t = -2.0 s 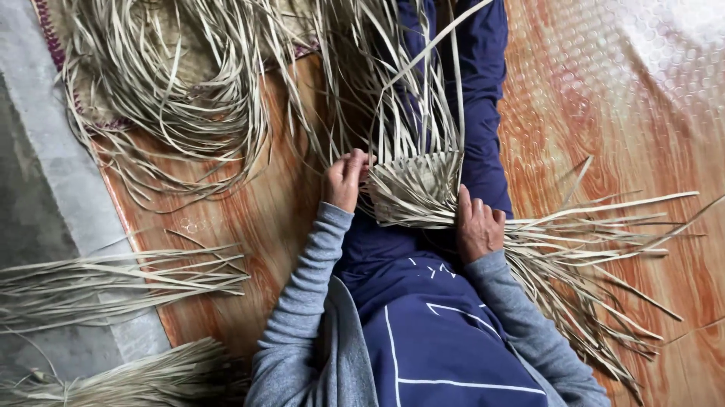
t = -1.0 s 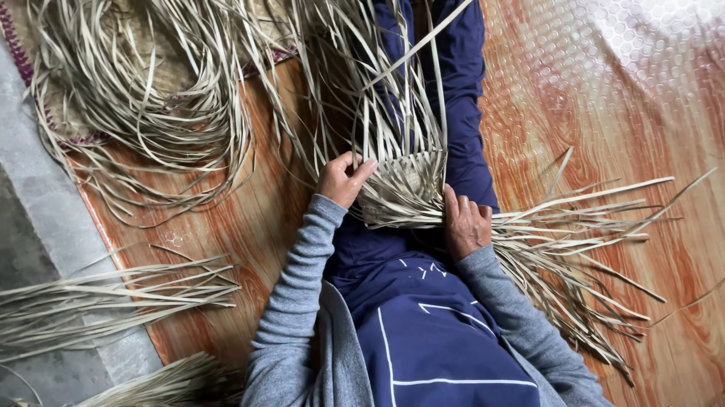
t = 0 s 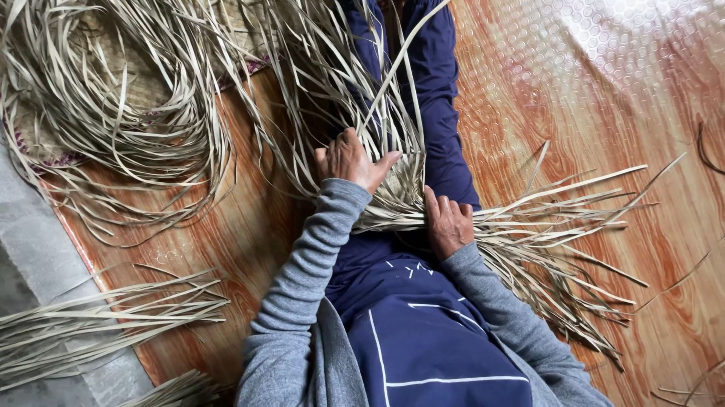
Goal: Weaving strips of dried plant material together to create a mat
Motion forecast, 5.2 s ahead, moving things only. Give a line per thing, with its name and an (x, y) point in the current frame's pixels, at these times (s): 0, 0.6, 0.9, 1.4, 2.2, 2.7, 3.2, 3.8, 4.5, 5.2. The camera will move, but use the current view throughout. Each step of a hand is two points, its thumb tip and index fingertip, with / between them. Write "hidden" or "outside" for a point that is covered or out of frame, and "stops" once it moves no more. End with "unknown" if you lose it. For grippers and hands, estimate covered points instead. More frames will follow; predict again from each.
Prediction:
partly woven mat with loose strip ends: (392, 190) (394, 192) (395, 191) (383, 189) (376, 199) (376, 219) (390, 182) (387, 184) (391, 183) (378, 163)
left hand: (396, 154)/(357, 137) (408, 152)/(352, 104) (411, 152)/(361, 101) (372, 114)/(360, 111) (320, 214)/(327, 204) (395, 94)/(408, 101) outside (339, 158)/(332, 166) (343, 215)/(350, 219) (360, 180)/(363, 178)
right hand: (431, 206)/(423, 183) (430, 205)/(423, 183) (430, 206)/(422, 183) (431, 206)/(423, 185) (434, 216)/(417, 193) (408, 234)/(399, 218) (444, 202)/(433, 179) (428, 230)/(440, 171) (422, 233)/(429, 181) (433, 244)/(430, 196)

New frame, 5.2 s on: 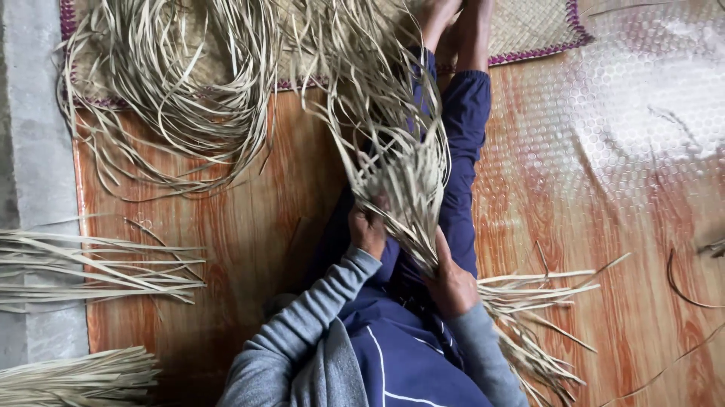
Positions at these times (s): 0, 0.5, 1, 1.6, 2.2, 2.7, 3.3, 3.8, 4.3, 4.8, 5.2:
partly woven mat with loose strip ends: (406, 190) (407, 219) (407, 207) (411, 198) (439, 202) (432, 201) (421, 200) (418, 218) stops
single long dried leaf strip: hidden hidden hidden hidden hidden hidden (255, 141) (399, 295) (489, 264) (426, 273) (396, 202)
left hand: (384, 200)/(385, 201) (393, 214)/(380, 232) (381, 209)/(361, 187) (378, 180)/(379, 181) (254, 161)/(252, 160) (229, 88)/(225, 78) (256, 162)/(258, 163) (392, 350)/(387, 347) (404, 326)/(399, 324) (249, 251)/(251, 254) (287, 235)/(294, 229)
right hand: (430, 279)/(441, 233) (402, 293)/(415, 241) (407, 256)/(402, 232) (423, 257)/(416, 233) (494, 243)/(492, 229) unknown

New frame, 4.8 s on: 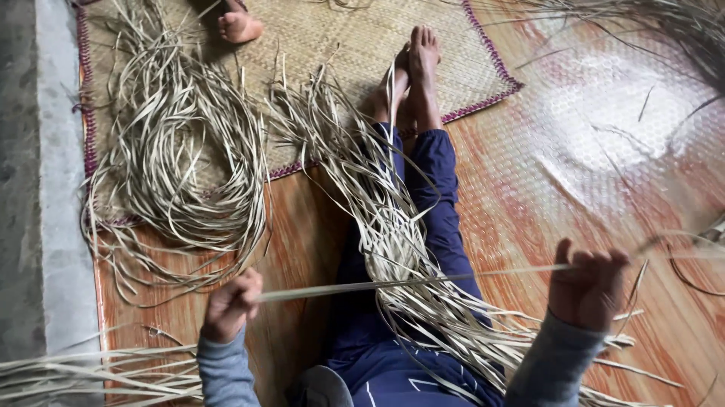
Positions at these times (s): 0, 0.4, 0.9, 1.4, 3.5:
single long dried leaf strip: (402, 283) (365, 231) (363, 240) (356, 224) (354, 252)
left hand: (254, 297)/(255, 301) (280, 271)/(286, 265) (337, 285)/(340, 279) (330, 294)/(329, 288) (211, 218)/(210, 203)
right hand: (619, 263)/(621, 256) (459, 256)/(429, 243) (400, 329)/(386, 334) (392, 359)/(375, 342) (524, 275)/(514, 264)

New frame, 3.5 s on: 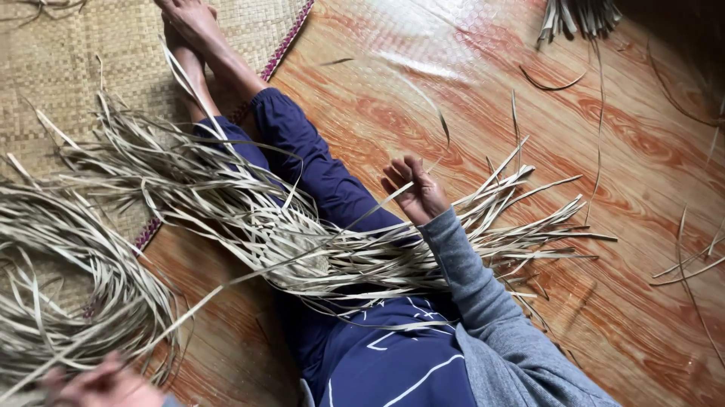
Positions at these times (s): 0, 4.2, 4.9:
single long dried leaf strip: (255, 274) (334, 258) (331, 235)
right hand: (420, 160)/(406, 158) (513, 128)/(572, 105) (334, 247)/(335, 241)

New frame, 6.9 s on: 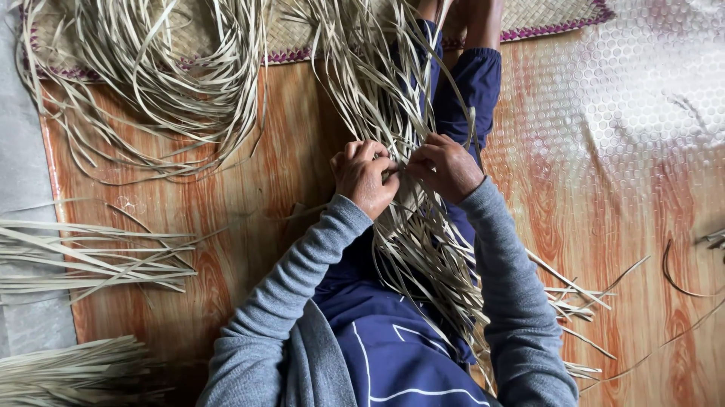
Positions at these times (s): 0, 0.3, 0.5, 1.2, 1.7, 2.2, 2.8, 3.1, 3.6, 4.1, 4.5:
partly woven mat with loose strip ends: (406, 192) (410, 195) (412, 198) (408, 205) (402, 205) (401, 205) (404, 205) stops
single long dried leaf strip: (402, 166) (401, 168) (403, 174) (421, 171) (398, 176) (399, 176) (407, 179) stops
left hand: (397, 176)/(393, 172) (398, 177)/(394, 172) (397, 180)/(394, 180) (389, 191)/(385, 191) (396, 187)/(390, 183) (397, 185)/(392, 183) (395, 183)/(395, 181) (398, 186)/(400, 184) (398, 185)/(397, 185) stops
right hand: (411, 172)/(416, 165) (410, 171)/(415, 164) (415, 174)/(419, 167) (477, 141)/(482, 133) (400, 180)/(405, 170) (399, 182)/(405, 177) (409, 215)/(421, 211) (409, 203)/(416, 196) (407, 205)/(410, 200) (408, 199)/(408, 195) (404, 171)/(405, 162)

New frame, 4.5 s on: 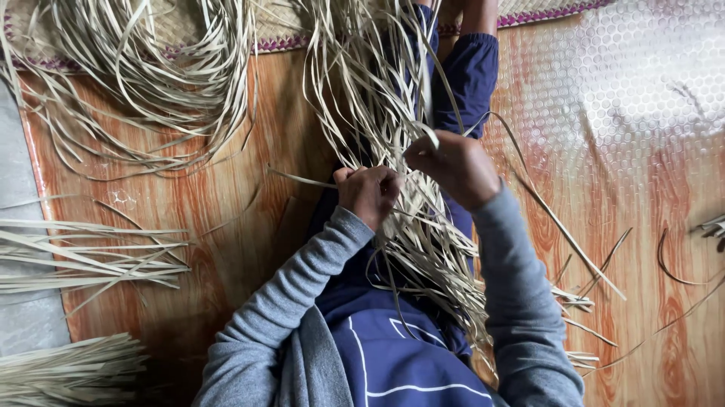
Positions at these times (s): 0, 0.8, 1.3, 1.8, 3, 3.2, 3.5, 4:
right hand: (407, 164)/(409, 155) (413, 195)/(416, 187) (411, 191)/(435, 189) (406, 193)/(427, 196) (397, 158)/(413, 165) (415, 146)/(429, 146) (400, 164)/(420, 162) (405, 174)/(420, 165)

